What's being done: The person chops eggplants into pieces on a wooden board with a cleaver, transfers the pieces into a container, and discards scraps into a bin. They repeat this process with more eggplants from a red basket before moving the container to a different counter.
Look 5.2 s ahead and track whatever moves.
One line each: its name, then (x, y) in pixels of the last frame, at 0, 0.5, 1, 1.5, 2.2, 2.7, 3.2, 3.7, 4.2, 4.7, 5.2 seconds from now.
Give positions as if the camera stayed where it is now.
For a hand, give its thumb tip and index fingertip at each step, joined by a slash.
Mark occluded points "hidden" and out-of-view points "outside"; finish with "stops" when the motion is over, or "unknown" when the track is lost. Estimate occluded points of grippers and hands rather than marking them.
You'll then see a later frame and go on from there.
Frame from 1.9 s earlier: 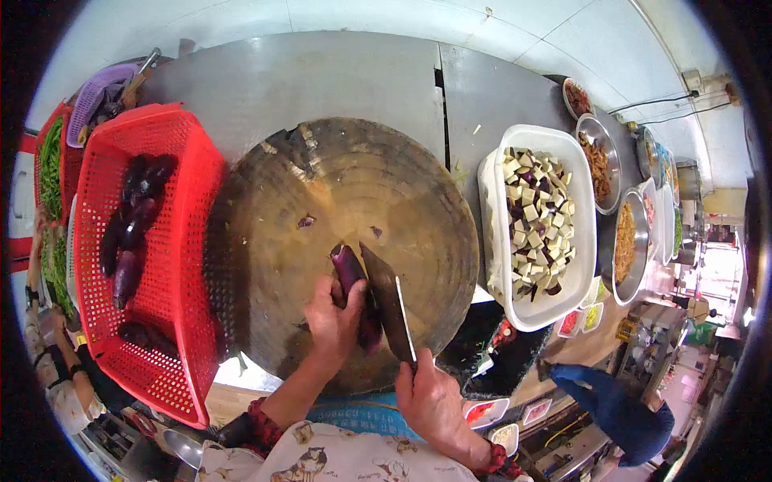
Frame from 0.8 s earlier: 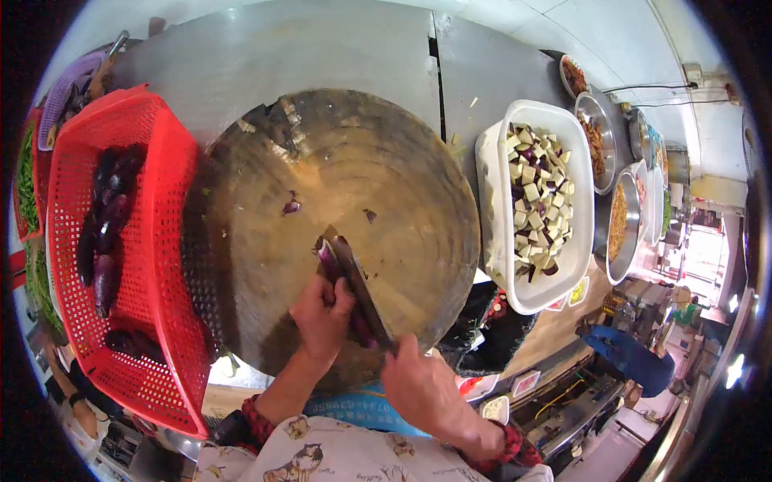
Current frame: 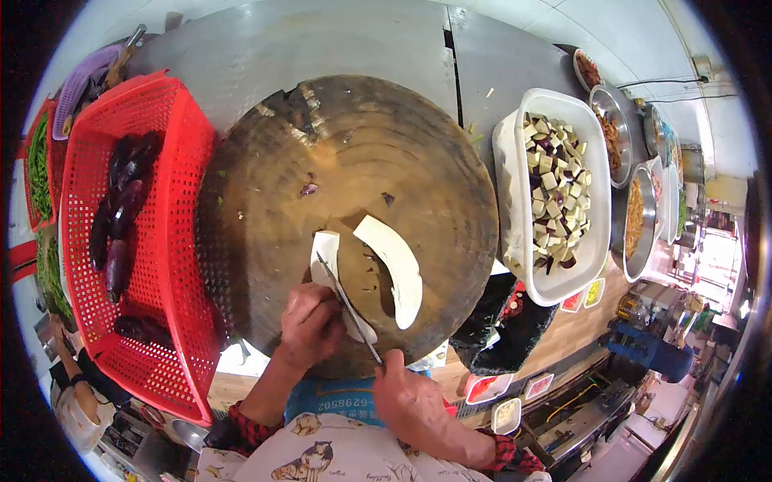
steel cleaver: (345, 301) (343, 282) (420, 285) (455, 263) (488, 275) (464, 263) (432, 244) (410, 266) (393, 293) (361, 284) (332, 284)
slender purple eggplant: (364, 277) (364, 274) (364, 256) (383, 275) (406, 269) (386, 272) (381, 273) (377, 270) (373, 274) (373, 270) (361, 271)
left hand: (333, 313)/(340, 300) (333, 312)/(337, 304) (395, 307)/(405, 290) (345, 318)/(379, 289) (401, 309)/(407, 247) (385, 308)/(381, 254) (370, 285)/(378, 265) (365, 290)/(366, 270) (336, 290)/(337, 279) (322, 282)/(322, 270) (291, 295)/(287, 284)
right hand: (373, 375)/(388, 366) (374, 343)/(392, 338) (433, 349)/(451, 346) (464, 335)/(478, 327) (489, 339)/(498, 332) (468, 332)/(483, 326) (444, 315)/(461, 311) (423, 341)/(441, 338) (404, 358)/(425, 356) (375, 365)/(394, 360) (350, 356)/(369, 350)

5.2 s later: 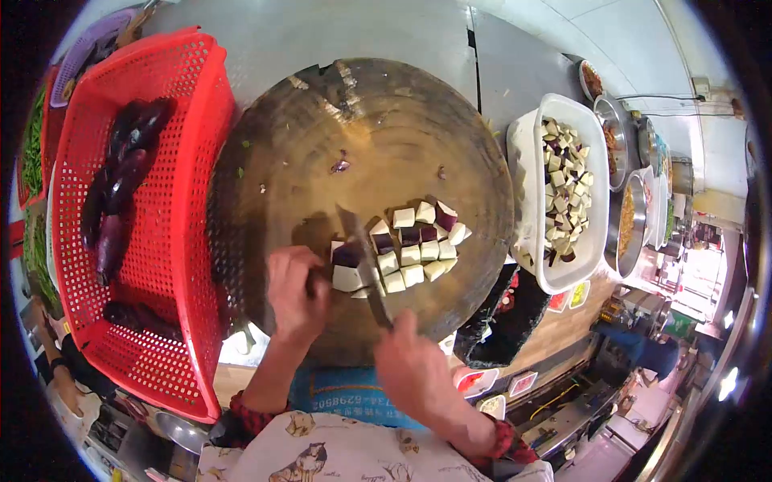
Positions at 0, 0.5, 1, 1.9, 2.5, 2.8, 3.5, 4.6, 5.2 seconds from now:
steel cleaver: (364, 263) (456, 265) (482, 251) (610, 231) (614, 235) (619, 245) (620, 231) (648, 299) (627, 322)
slender purple eggplant: (393, 251) (375, 256) (431, 232) (611, 205) hidden hidden hidden hidden hidden
small purple eggplant scrap: (340, 165) (340, 165) (340, 165) (340, 165) (340, 165) (340, 165) (321, 152) (527, 263) hidden
left hand: (316, 275)/(316, 262) (367, 293)/(341, 249) (451, 279)/(428, 205) (625, 236)/(633, 199) (436, 184)/(440, 167) (600, 250)/(616, 226) (346, 173)/(350, 153) (552, 274)/(557, 270) (572, 238)/(587, 223)
right hand: (382, 337)/(401, 331) (446, 335)/(446, 334) (472, 294)/(470, 308) (596, 268)/(592, 272) (599, 269)/(595, 273) (600, 278)/(597, 277) (599, 274)/(594, 271) (622, 321)/(620, 320) (610, 333)/(607, 332)

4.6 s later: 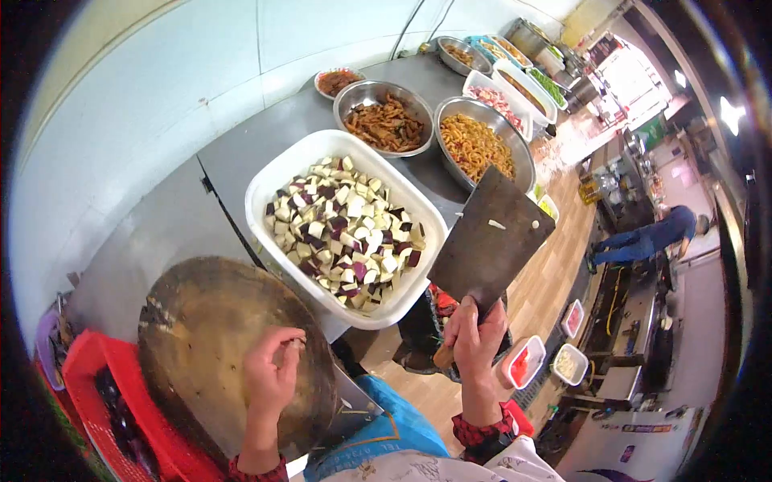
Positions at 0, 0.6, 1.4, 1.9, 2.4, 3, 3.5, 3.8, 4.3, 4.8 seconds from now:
steel cleaver: (492, 241) (538, 249) (512, 237) (471, 219) (236, 341) (236, 345) (244, 332) (249, 342) (238, 343) (255, 376)
plump purple eggplant: hidden hidden hidden hidden (137, 458) (164, 454) (131, 455) (130, 439) (189, 420) (237, 395)
eggplant stem end: hidden hidden hidden hidden hidden hidden outside (154, 469) (198, 413) (246, 379)
left hand: (304, 345)/(306, 338) (375, 257)/(384, 227) (410, 280)/(413, 264) (276, 348)/(284, 327) (147, 468)/(131, 458) (166, 456)/(149, 455) (130, 473)/(118, 438) (119, 445)/(108, 417) (172, 433)/(171, 416) (229, 399)/(214, 401)
right hand: (469, 298)/(466, 299) (521, 283)/(518, 285) (502, 268)/(501, 268) (464, 264)/(463, 263) (274, 383)/(274, 375) (270, 390)/(271, 377) (277, 377)/(280, 364) (278, 378)/(280, 365) (269, 385)/(273, 378) (291, 417)/(296, 409)

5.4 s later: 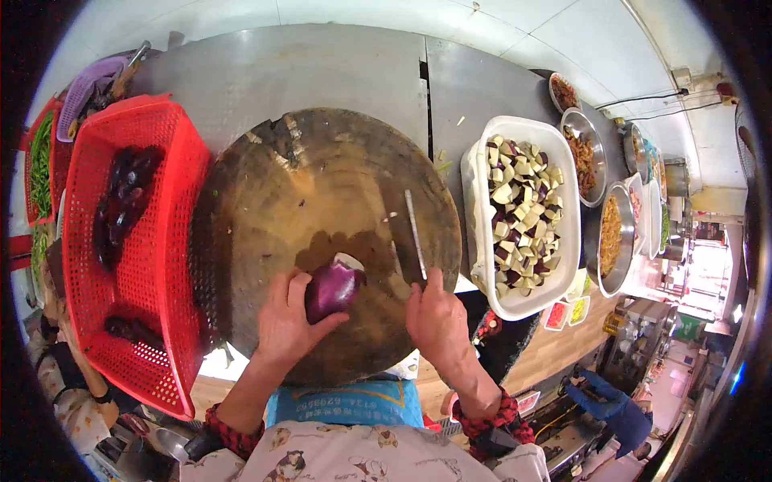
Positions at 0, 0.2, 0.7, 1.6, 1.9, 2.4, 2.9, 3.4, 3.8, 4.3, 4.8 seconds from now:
steel cleaver: (410, 235) (371, 274) (360, 304) (337, 323) (321, 298) (321, 269) (301, 298) (291, 305) (377, 296) (317, 331) (329, 299)
left hand: (335, 310)/(311, 280) (340, 295)/(310, 285) (326, 291)/(303, 294) (324, 290)/(308, 298) (327, 290)/(310, 292) (288, 315)/(292, 301) (303, 315)/(301, 304) (303, 325)/(299, 306) (310, 285)/(316, 271) (218, 316)/(193, 308) (272, 345)/(281, 324)
right hand: (406, 295)/(422, 288) (390, 341)/(405, 334) (386, 367)/(400, 356) (370, 393)/(387, 383) (350, 358)/(366, 352) (350, 337)/(361, 320) (340, 346)/(344, 344) (332, 363)/(334, 358) (386, 364)/(399, 353) (356, 381)/(366, 366) (358, 352)/(369, 343)

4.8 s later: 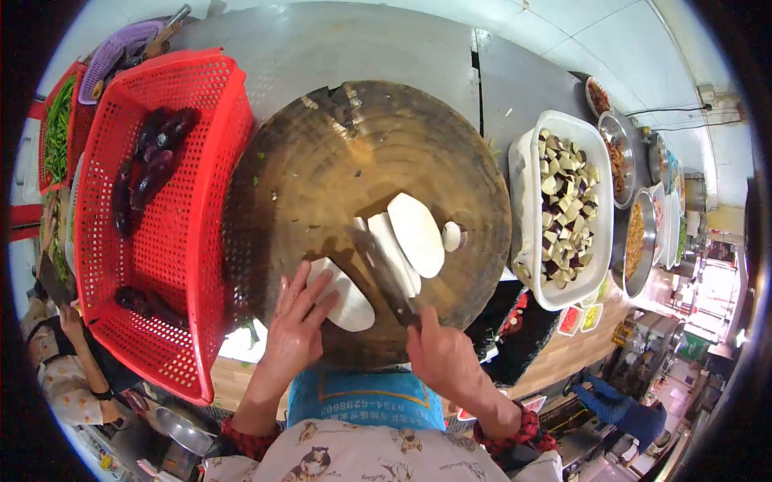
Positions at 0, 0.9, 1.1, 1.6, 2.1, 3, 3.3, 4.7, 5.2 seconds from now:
steel cleaver: (384, 275) (362, 292) (462, 273) (445, 240) (426, 222) (515, 261) (487, 268) (410, 246) (395, 263)
plump purple eggplant: (376, 265) (373, 262) (382, 258) (390, 256) (393, 244) (406, 256) (390, 273) (380, 264) (378, 264)
left hand: (313, 324)/(328, 301) (318, 328)/(329, 310) (330, 299)/(361, 269) (414, 267)/(426, 249) (402, 268)/(413, 254) (413, 272)/(438, 225) (364, 325)/(401, 244) (396, 302)/(362, 244) (354, 270)/(349, 255)
right hand: (411, 333)/(422, 324) (386, 357)/(406, 350) (453, 344)/(463, 333) (465, 316)/(479, 301) (454, 293)/(469, 289) (503, 318)/(514, 313) (486, 326)/(497, 319) (440, 300)/(453, 292) (432, 329)/(448, 322)

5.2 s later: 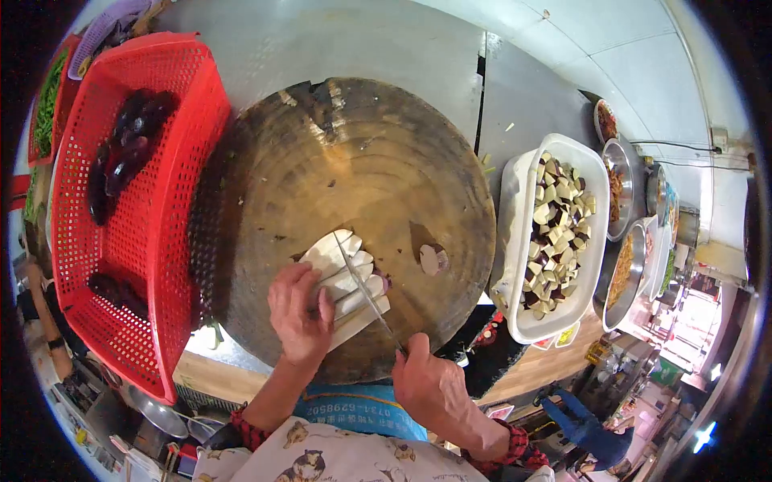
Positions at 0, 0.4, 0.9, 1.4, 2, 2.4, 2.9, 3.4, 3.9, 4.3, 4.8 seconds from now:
steel cleaver: (362, 287) (372, 256) (337, 290) (352, 303) (342, 254) (319, 318) (322, 280) (313, 336) (329, 299) (438, 337) (367, 290)
plump purple eggplant: (344, 287) (339, 289) (344, 283) (336, 282) (332, 289) (337, 272) (345, 263) (339, 270) (351, 266) (352, 264) (353, 244)
left hand: (318, 290)/(313, 275) (322, 291)/(316, 275) (318, 291)/(310, 277) (301, 300)/(294, 286) (303, 294)/(297, 284) (288, 316)/(281, 304) (305, 309)/(297, 299) (296, 330)/(290, 318) (324, 343)/(298, 312) (335, 290)/(298, 236) (372, 304)/(351, 258)
right hand: (394, 360)/(412, 356) (394, 319)/(412, 314) (373, 359)/(389, 355) (382, 379)/(398, 371) (366, 310)/(383, 310) (364, 386)/(382, 384) (355, 333)/(373, 329) (350, 391)/(366, 387) (362, 359)/(378, 352) (425, 386)/(420, 388) (364, 341)/(366, 328)

